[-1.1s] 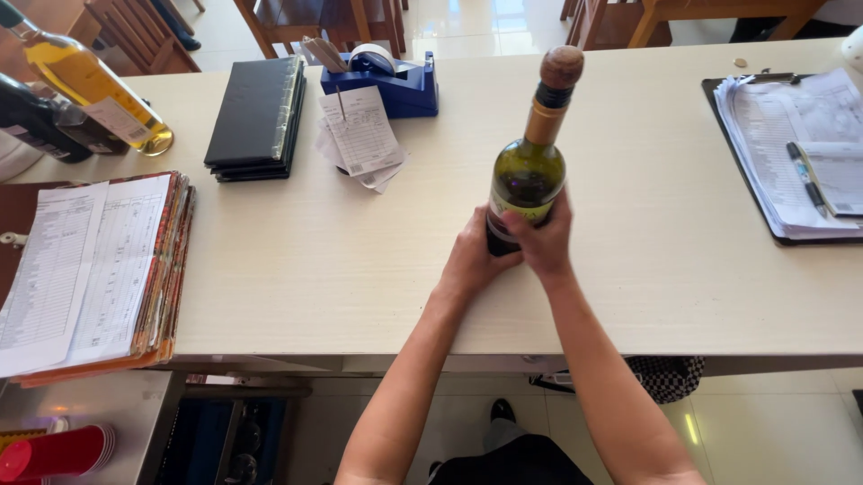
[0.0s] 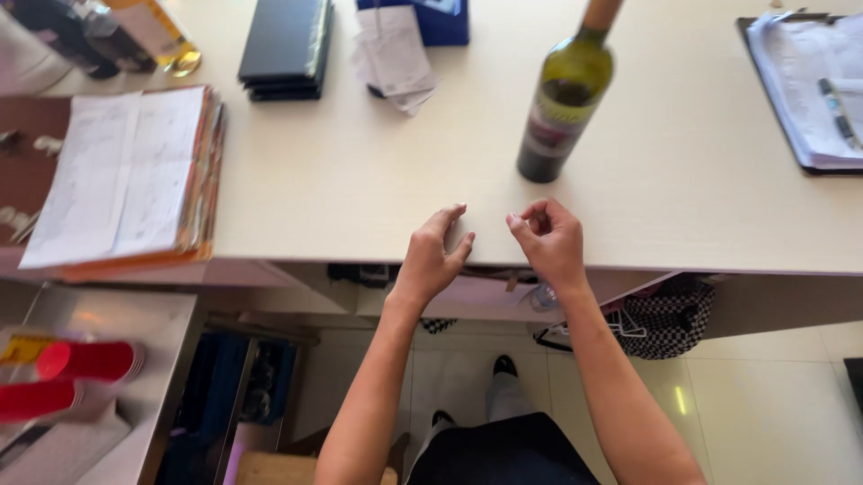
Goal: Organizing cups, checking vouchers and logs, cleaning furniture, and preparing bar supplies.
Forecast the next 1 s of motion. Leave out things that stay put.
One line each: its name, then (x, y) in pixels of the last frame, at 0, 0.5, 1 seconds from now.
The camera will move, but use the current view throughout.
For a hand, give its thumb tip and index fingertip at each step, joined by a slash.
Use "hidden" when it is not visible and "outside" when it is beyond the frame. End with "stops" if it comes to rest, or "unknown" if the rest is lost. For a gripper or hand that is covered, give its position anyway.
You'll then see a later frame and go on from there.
left hand: (470, 234)/(460, 203) (294, 359)/(267, 340) outside
right hand: (514, 216)/(528, 223) (311, 328)/(304, 301) outside

